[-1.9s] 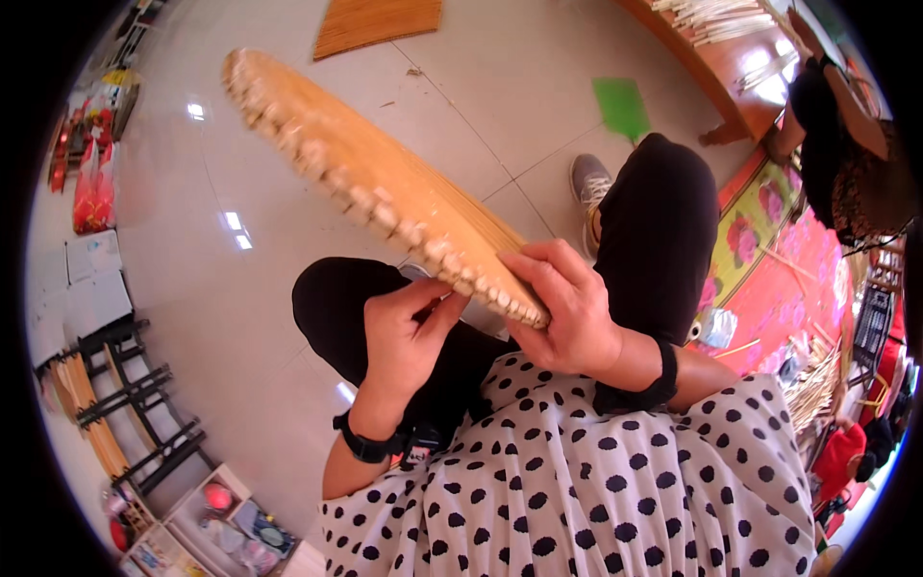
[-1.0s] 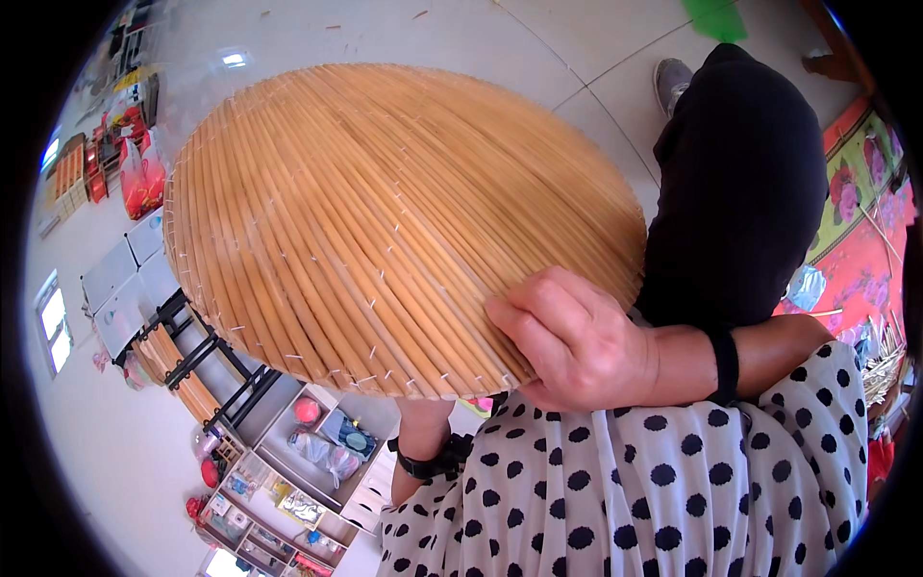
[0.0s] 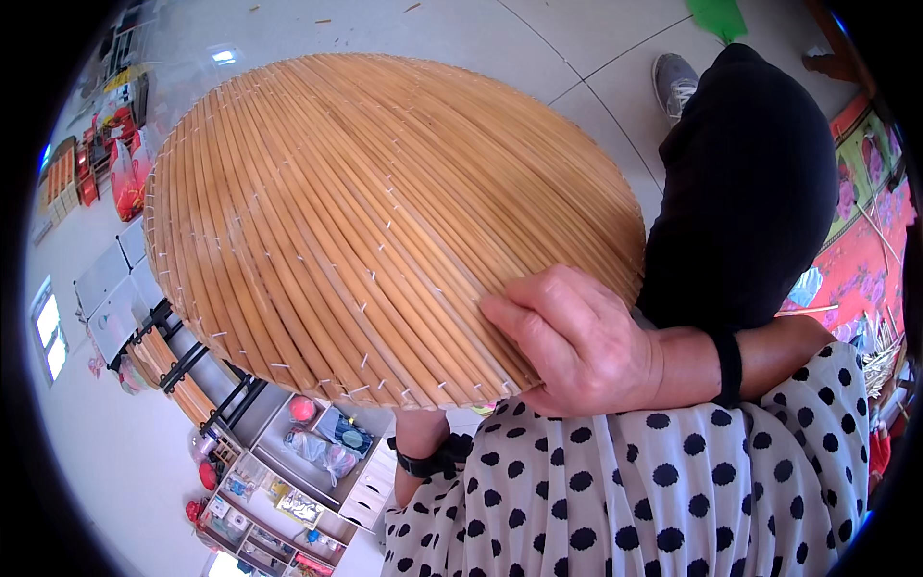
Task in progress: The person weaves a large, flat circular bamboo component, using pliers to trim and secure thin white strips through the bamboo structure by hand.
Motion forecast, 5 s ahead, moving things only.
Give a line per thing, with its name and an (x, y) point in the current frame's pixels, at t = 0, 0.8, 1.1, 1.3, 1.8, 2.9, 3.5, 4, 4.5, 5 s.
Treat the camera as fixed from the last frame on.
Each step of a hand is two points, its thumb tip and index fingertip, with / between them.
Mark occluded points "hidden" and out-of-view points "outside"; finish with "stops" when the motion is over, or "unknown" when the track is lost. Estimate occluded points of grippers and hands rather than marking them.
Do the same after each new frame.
round woven bamboo tray: (389, 221) (387, 212) (385, 210) (385, 209) (385, 211) (386, 209) (380, 199) (384, 190) (380, 189) (370, 177)
left hand: (449, 338)/(423, 305) (447, 333)/(414, 299) (446, 333)/(411, 298) (446, 332)/(409, 297) (443, 334)/(404, 297) (437, 331)/(393, 295) (444, 320)/(422, 279) (443, 303)/(406, 262) (444, 287)/(390, 246) (286, 328)/(187, 336)
right hand: (510, 355)/(495, 298) (529, 353)/(494, 297) (525, 350)/(492, 296) (523, 352)/(494, 295) (525, 352)/(497, 292) (518, 354)/(489, 287) (525, 354)/(498, 276) (523, 350)/(499, 269) (516, 339)/(495, 268) (543, 296)/(514, 234)

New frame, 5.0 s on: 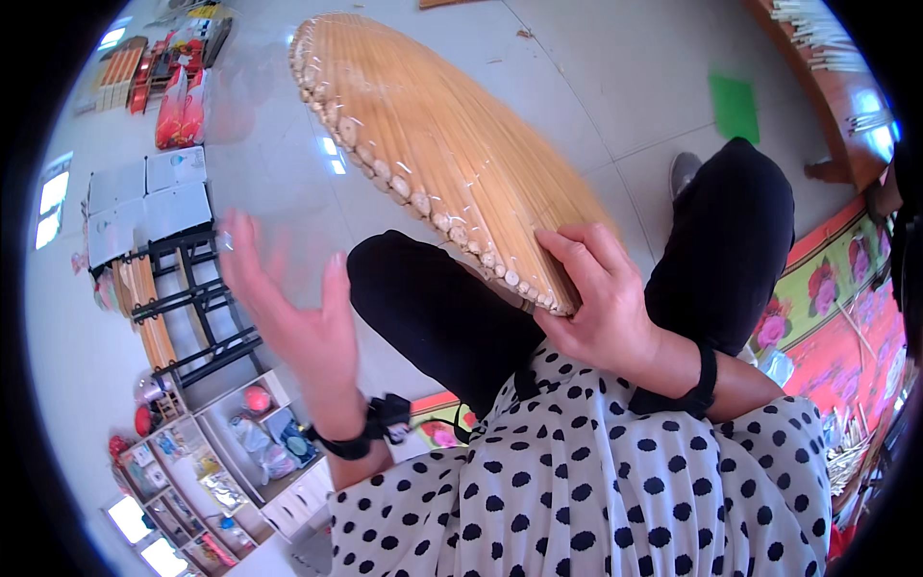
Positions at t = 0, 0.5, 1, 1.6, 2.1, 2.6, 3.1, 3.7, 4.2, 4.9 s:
round woven bamboo tray: (450, 166) (499, 162) (469, 72) (552, 110) (586, 81) (536, 105) (556, 131) (540, 151) (543, 147) (530, 151)
dark metal pliers: hidden hidden hidden hidden (469, 279) (471, 287) (350, 257) (573, 217) (547, 220) (570, 192)
left hand: (335, 253)/(254, 212) (392, 189)/(389, 129) (451, 134)/(428, 107) (326, 248)/(288, 201) (466, 287)/(455, 279) (479, 290)/(477, 290) (344, 254)/(351, 233) (577, 251)/(582, 225) (563, 266)/(582, 266) (581, 226)/(585, 231)
right hand: (549, 300)/(543, 235) (650, 170)/(649, 118) (537, 59)/(543, 64) (615, 70)/(638, 47) outside (609, 49)/(640, 26) (595, 63)/(637, 64) (603, 173)/(641, 174) (615, 176)/(623, 153) (589, 171)/(605, 154)

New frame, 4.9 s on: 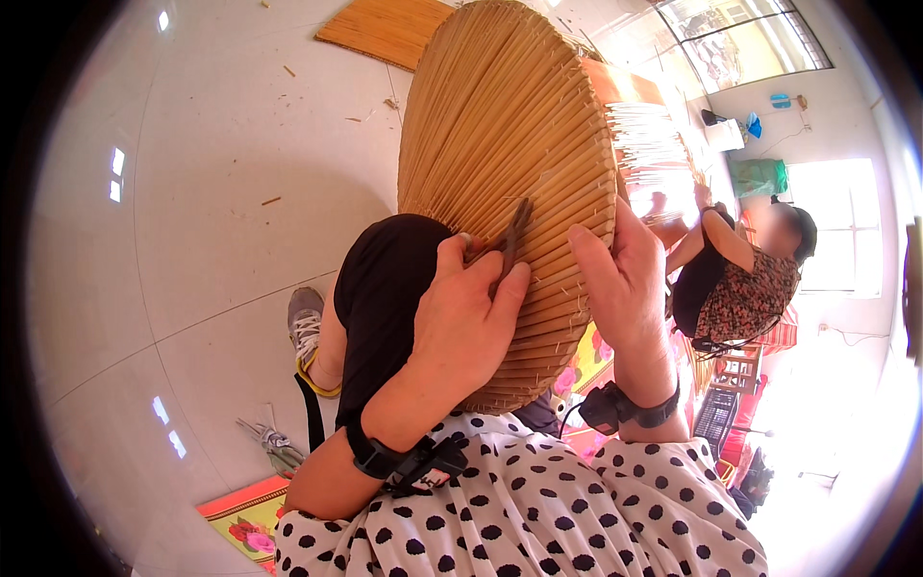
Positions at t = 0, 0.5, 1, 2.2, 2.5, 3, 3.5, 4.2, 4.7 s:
right hand: (577, 223)/(575, 214) (574, 217)/(574, 211) (575, 217)/(580, 221) (569, 209)/(578, 219) (562, 206)/(571, 217) (592, 146)/(595, 175) (562, 144)/(578, 164) (575, 146)/(590, 177) (579, 144)/(591, 175)

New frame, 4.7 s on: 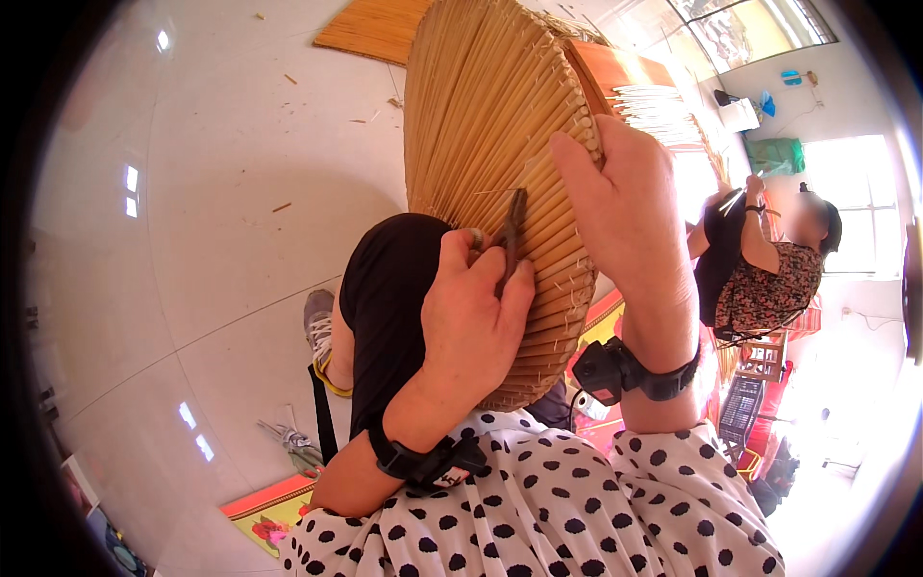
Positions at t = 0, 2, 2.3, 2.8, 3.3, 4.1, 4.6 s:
left hand: (525, 267)/(508, 269) (520, 272)/(504, 277) (513, 280)/(500, 286) (520, 273)/(503, 273) (517, 275)/(500, 279) stops
right hand: (566, 137)/(584, 168) (557, 150)/(585, 175) stops

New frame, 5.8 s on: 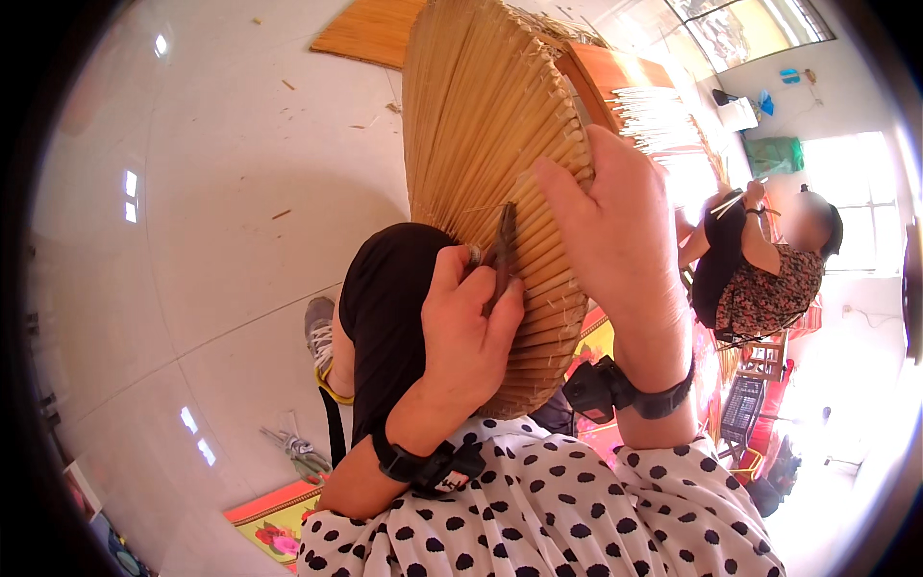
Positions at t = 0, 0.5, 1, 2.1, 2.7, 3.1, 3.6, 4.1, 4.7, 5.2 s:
round woven bamboo tray: (499, 196) (500, 196) (500, 197) (496, 202) (466, 196) (433, 202) (496, 196) (495, 194) (504, 195) (531, 190)
dark metal pliers: (503, 247) (492, 244) (507, 245) (477, 251) (483, 245) (487, 242) (492, 237) (497, 244) (485, 241) (234, 294)
needle with white thread: (483, 206) (481, 204) (489, 204) (466, 209) (468, 206) (469, 204) (470, 201) (472, 205) (468, 205) (229, 243)
left hand: (516, 285)/(499, 292) (510, 283)/(494, 283) (521, 281)/(502, 286) (487, 283)/(478, 287) (447, 289)/(422, 253) (428, 285)/(438, 275) (503, 271)/(493, 277) (509, 283)/(495, 287) (493, 284)/(479, 283) (241, 291)/(250, 300)
right hand: (549, 161)/(581, 186) (556, 160)/(586, 186) (554, 161)/(585, 184) (593, 190)/(573, 205) (514, 299)/(524, 301) (556, 232)/(563, 200) (545, 174)/(522, 163) (556, 183)/(544, 173) (546, 181)/(552, 171) (590, 184)/(588, 149)

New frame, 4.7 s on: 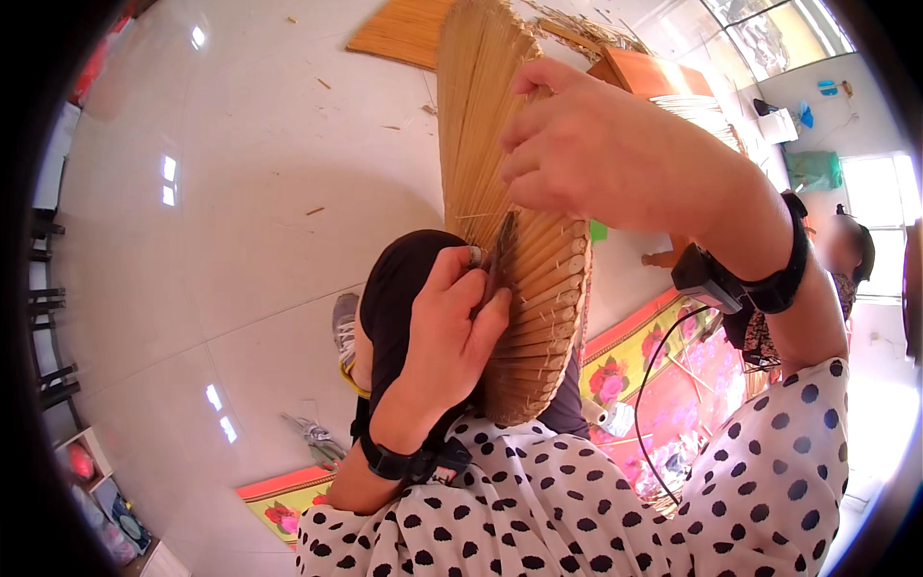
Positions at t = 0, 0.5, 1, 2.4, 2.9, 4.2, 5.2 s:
round woven bamboo tray: (513, 209) (535, 208) (501, 202) (477, 192) (508, 190) (541, 183) (518, 191)
dark metal pliers: (499, 254) (258, 288) (364, 195) (408, 187) (456, 197) (421, 81) (395, 81)
needle with white thread: (483, 216) (255, 240) hidden hidden hidden hidden hidden
left hand: (504, 298)/(491, 296) (264, 286)/(273, 294) (339, 222)/(318, 236) (379, 214)/(388, 188) (401, 212)/(392, 194) (444, 150)/(434, 146) (404, 186)/(402, 176)
right hand: (559, 196)/(566, 185) (602, 201)/(598, 165) (500, 372)/(547, 235) (491, 373)/(533, 280) (512, 383)/(553, 273) (598, 170)/(573, 135) (572, 210)/(549, 197)

